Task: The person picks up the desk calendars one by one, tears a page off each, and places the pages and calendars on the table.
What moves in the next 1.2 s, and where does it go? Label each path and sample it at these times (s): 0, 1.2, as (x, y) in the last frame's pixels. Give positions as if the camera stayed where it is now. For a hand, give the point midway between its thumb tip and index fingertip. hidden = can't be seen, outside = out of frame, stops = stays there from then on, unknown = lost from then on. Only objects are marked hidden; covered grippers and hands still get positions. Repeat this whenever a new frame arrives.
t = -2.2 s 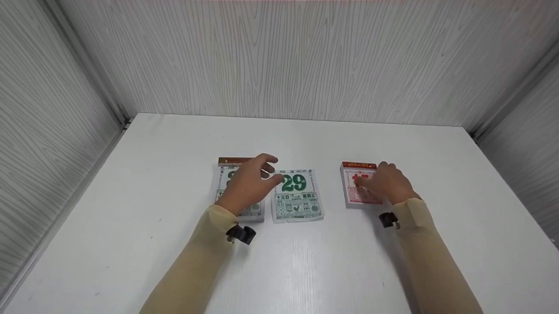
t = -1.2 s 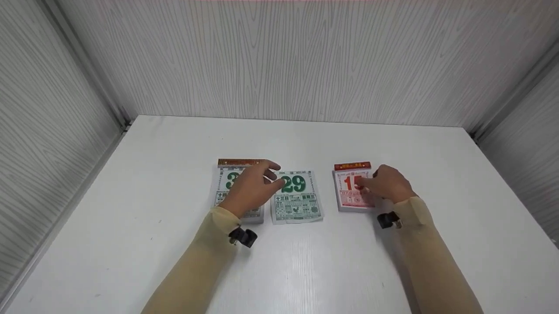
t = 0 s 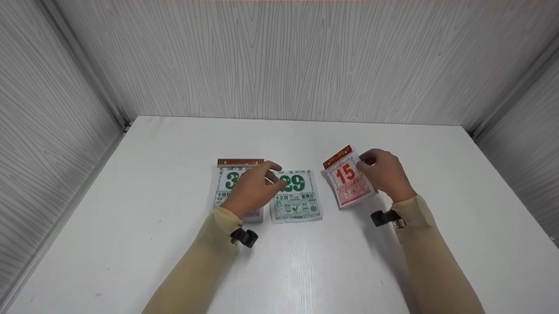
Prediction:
small red tear-off calendar: (348, 178) (328, 158)
calendar page with red 15: (349, 181) (328, 163)
right hand: (355, 158) (340, 144)

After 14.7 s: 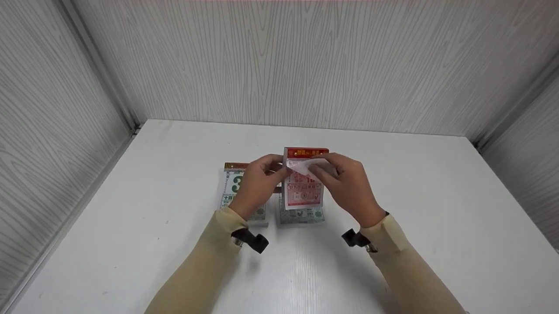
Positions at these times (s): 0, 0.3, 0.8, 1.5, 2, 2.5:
calendar page with red 15: (308, 167) (307, 168) (309, 166) (312, 163) (319, 165) (330, 163)
right hand: (306, 162) (301, 168) (311, 161) (318, 155) (325, 151) (338, 143)

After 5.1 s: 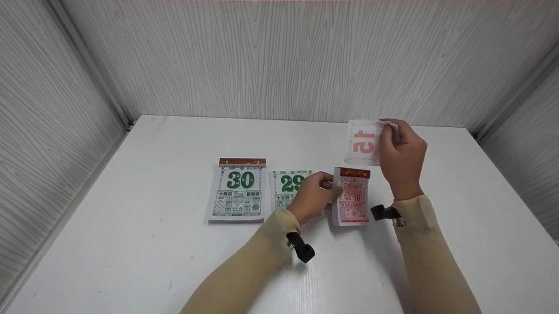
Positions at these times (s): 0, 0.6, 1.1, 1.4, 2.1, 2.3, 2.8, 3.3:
small red tear-off calendar: (352, 196) (343, 195) (340, 194) (336, 191) stops
calendar page with red 15: (367, 142) (361, 147) (356, 151) (355, 152) (374, 159) (377, 148) (367, 184) (365, 184)
left hand: (336, 180) (346, 198) (354, 209) (348, 206) (344, 209) stops
right hand: (380, 120) (372, 123) (362, 128) (359, 130) (375, 136) (377, 133) (357, 183) (355, 180)

